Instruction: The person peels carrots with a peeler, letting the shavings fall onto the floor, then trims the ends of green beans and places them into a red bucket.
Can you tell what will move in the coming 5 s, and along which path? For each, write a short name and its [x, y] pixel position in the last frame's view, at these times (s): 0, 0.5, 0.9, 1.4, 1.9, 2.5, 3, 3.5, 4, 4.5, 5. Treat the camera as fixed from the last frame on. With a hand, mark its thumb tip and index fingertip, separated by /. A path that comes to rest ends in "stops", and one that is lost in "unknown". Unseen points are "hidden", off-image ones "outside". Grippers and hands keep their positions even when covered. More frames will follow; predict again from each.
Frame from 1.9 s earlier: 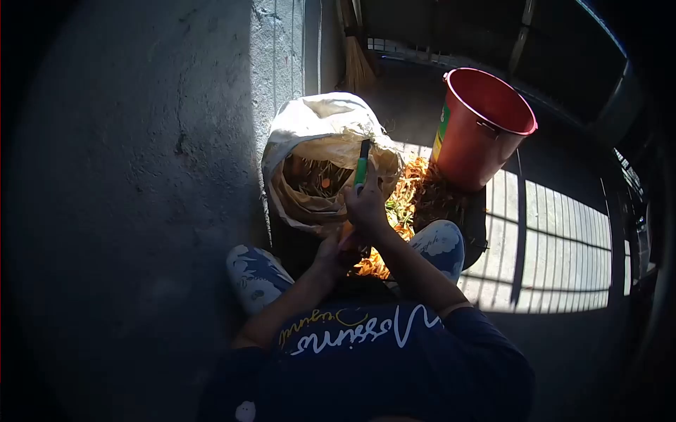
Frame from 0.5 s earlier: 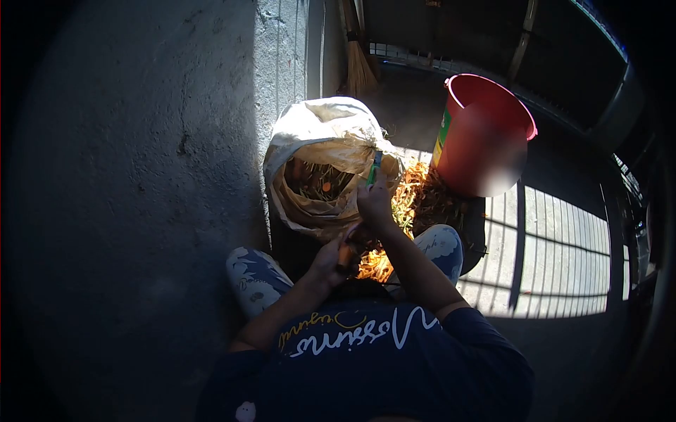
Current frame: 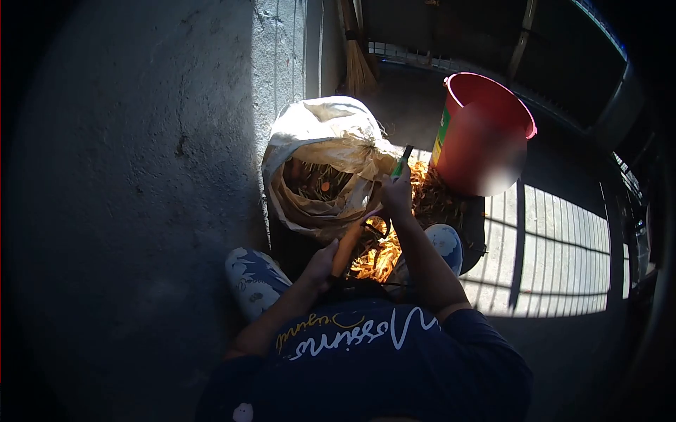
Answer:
green utility knife: [399, 167] [408, 169] [427, 169] [368, 176] [421, 170] [361, 174] [382, 171] [363, 179] [410, 169] [411, 172] [415, 165]
purple-handled vegetable peeler: [375, 219] [383, 217] [397, 208] [346, 246] [388, 211] [342, 247] [356, 232] [344, 251] [375, 216] [383, 211] [383, 206]
slender carrot: [346, 248] [349, 249] [346, 255] [344, 241] [344, 252] [338, 233] [347, 256] [342, 239] [342, 253] [341, 261] [339, 254]
left hand: [337, 239]/[350, 248] [342, 247]/[348, 249] [334, 246]/[343, 248] [338, 235]/[355, 233] [335, 246]/[349, 252] [331, 234]/[348, 233] [338, 245]/[352, 249] [335, 239]/[353, 241] [333, 248]/[348, 250] [332, 254]/[347, 261] [330, 250]/[346, 255]
right hand: [388, 177]/[408, 163] [396, 176]/[414, 163] [408, 178]/[423, 160] [354, 196]/[371, 174] [402, 178]/[425, 162] [348, 201]/[365, 172] [367, 188]/[384, 167] [349, 201]/[364, 180] [393, 178]/[415, 162] [393, 182]/[410, 168] [401, 173]/[422, 158]

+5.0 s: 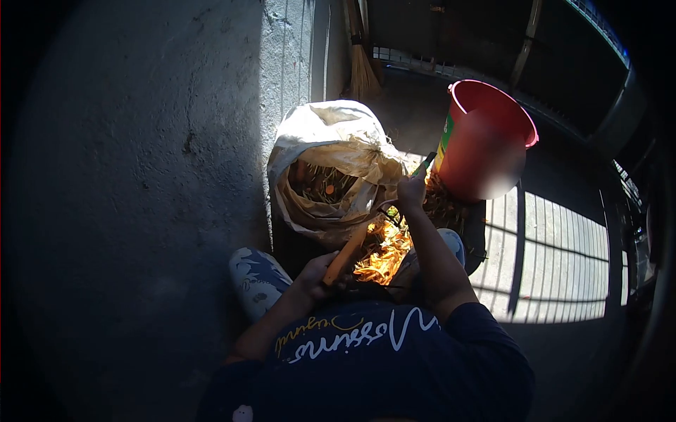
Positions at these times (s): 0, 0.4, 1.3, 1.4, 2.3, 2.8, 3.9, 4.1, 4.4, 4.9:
green utility knife: [420, 170] [365, 175] [368, 179] [367, 181] [367, 182] [401, 173] [398, 182] [386, 196] [393, 185] [512, 85]
purple-handled vegetable peeler: [389, 209] [347, 247] [352, 251] [350, 251] [352, 255] [373, 225] [395, 223] [389, 250] [398, 253] [491, 126]
slender carrot: [345, 255] [344, 233] [350, 239] [349, 243] [350, 242] [345, 247] [346, 249] [353, 236] [369, 235] [491, 108]
left hand: [337, 251]/[352, 256] [342, 229]/[357, 231] [345, 239]/[359, 240] [345, 241]/[361, 242] [344, 242]/[357, 247] [340, 239]/[355, 244] [340, 245]/[352, 246] [350, 241]/[352, 234] [355, 234]/[360, 235] [315, 210]/[321, 210]
right hand: [406, 177]/[427, 163] [354, 198]/[369, 172] [358, 201]/[373, 178] [354, 203]/[370, 179] [356, 209]/[370, 183] [390, 188]/[408, 168] [395, 183]/[394, 175] [384, 206]/[380, 200] [387, 205]/[389, 188] [502, 92]/[511, 87]

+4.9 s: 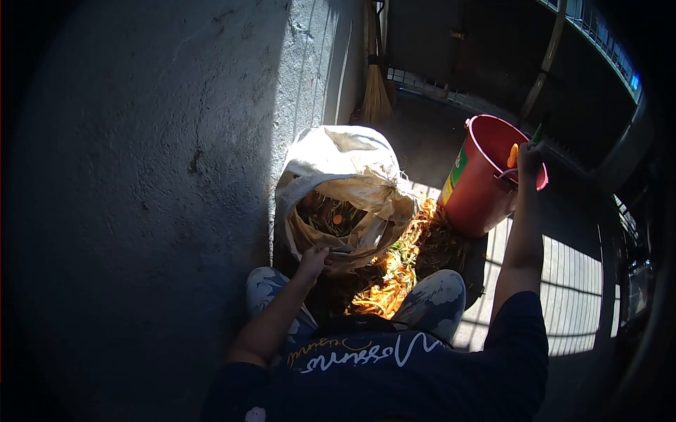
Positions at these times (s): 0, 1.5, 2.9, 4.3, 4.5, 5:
green utility knife: [537, 135] [394, 244] [359, 290] [360, 289] [365, 285] [381, 265]
thick curved carrot: hidden [329, 229] [345, 273] [320, 264] [331, 282] [339, 297]
left hand: [326, 248]/[332, 247] [325, 236]/[327, 237] [353, 294]/[345, 278] [334, 277]/[333, 266] [343, 297]/[341, 275] [348, 315]/[347, 296]
right hand: [526, 141]/[536, 136] [389, 261]/[387, 251] [358, 297]/[357, 292] [356, 306]/[358, 287] [368, 292]/[371, 297] [380, 271]/[384, 284]

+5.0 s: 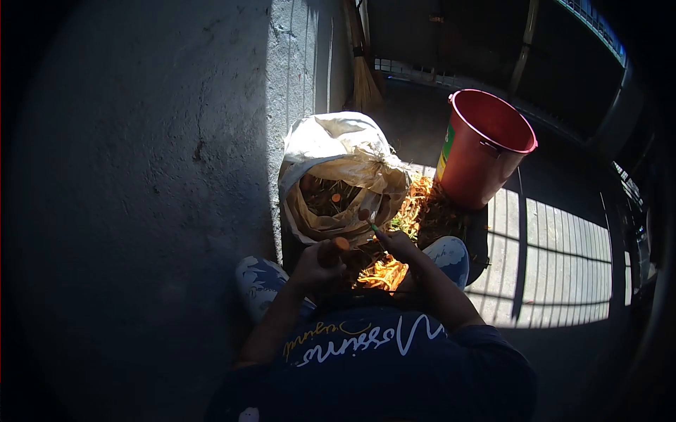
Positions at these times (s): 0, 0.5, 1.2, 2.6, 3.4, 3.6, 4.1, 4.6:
green utility knife: [375, 228] [386, 194] [370, 177] [389, 172] [402, 169] [372, 178] [415, 170] [409, 168]
purple-handled vegetable peeler: hidden [377, 252] [346, 250] [364, 237] [373, 229] [354, 250] [390, 220] [384, 219]
thick curved carrot: [333, 251] [332, 247] [346, 241] [348, 251] [342, 251] [348, 244] [356, 265] [361, 276]
left hand: [343, 268]/[341, 250] [322, 234]/[334, 234] [341, 241]/[355, 239] [346, 243]/[361, 245] [338, 242]/[354, 244] [343, 240]/[359, 240] [348, 256]/[359, 264] [353, 266]/[365, 275]
right hand: [374, 233]/[380, 247] [374, 206]/[378, 207] [349, 204]/[358, 183] [371, 194]/[379, 179] [386, 187]/[392, 174] [357, 206]/[363, 188] [400, 182]/[405, 171] [395, 182]/[400, 170]

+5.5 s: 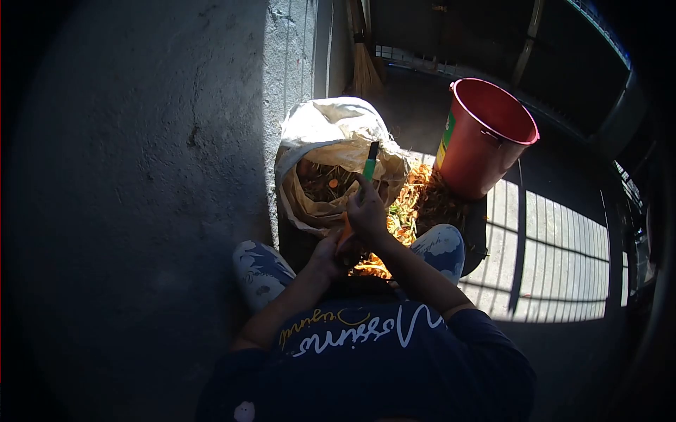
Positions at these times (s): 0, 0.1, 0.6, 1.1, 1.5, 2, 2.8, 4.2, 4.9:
green utility knife: [369, 169] [366, 171] [393, 160] [398, 155] [386, 165] [373, 169] [369, 167] [411, 165] [381, 169]
purple-handled vegetable peeler: [348, 245] [346, 242] [366, 221] [374, 213] [363, 234] [354, 237] [350, 244] [383, 214] [358, 235]
thick curved carrot: [346, 237] [348, 241] [344, 237] [359, 254] [346, 235] [353, 232] [352, 251] [363, 256] [353, 254]
left hand: [341, 230]/[357, 231] [342, 231]/[357, 233] [334, 233]/[352, 234] [347, 247]/[362, 251] [337, 230]/[356, 232] [344, 232]/[360, 235] [348, 240]/[363, 240] [353, 252]/[368, 260] [347, 238]/[362, 243]
right hand: [352, 199]/[359, 178] [353, 201]/[357, 179] [376, 182]/[384, 164] [383, 172]/[388, 156] [370, 190]/[376, 173] [361, 193]/[364, 175] [356, 196]/[360, 173] [396, 177]/[403, 164] [367, 193]/[373, 176]

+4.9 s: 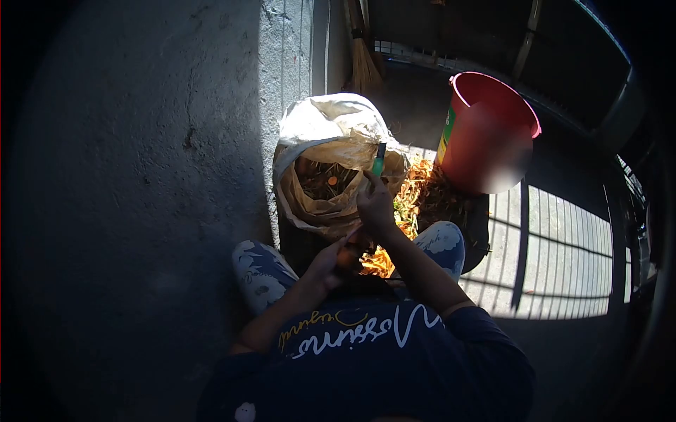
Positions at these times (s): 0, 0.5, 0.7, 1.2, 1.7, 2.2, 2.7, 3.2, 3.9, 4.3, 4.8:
green utility knife: [377, 167] [387, 159] [409, 160] [404, 164] [415, 161] [365, 167] [395, 158] [362, 166] [384, 163] [398, 162] [393, 160]
purple-handled vegetable peeler: [355, 234] [360, 230] [380, 212] [377, 215] [383, 209] [345, 241] [363, 216] [345, 242] [358, 227] [368, 219] [363, 221]
thick curved carrot: [350, 253] [350, 255] [356, 257] [350, 254] [342, 248] [347, 243] [339, 239] [345, 234] [353, 253] [352, 253] [344, 233]
left hand: [343, 238]/[359, 242] [343, 240]/[355, 245] [344, 250]/[356, 256] [339, 251]/[348, 252] [330, 244]/[341, 245] [343, 232]/[357, 233] [331, 227]/[349, 230] [340, 228]/[355, 230] [343, 235]/[356, 240] [345, 244]/[352, 244] [334, 225]/[353, 227]
right hand: [364, 192]/[369, 174] [371, 185]/[377, 168] [391, 175]/[398, 162] [387, 178]/[393, 165] [393, 173]/[403, 160] [351, 198]/[357, 175] [381, 178]/[387, 162] [351, 196]/[355, 174] [369, 186]/[375, 168] [382, 181]/[388, 166] [374, 181]/[383, 165]

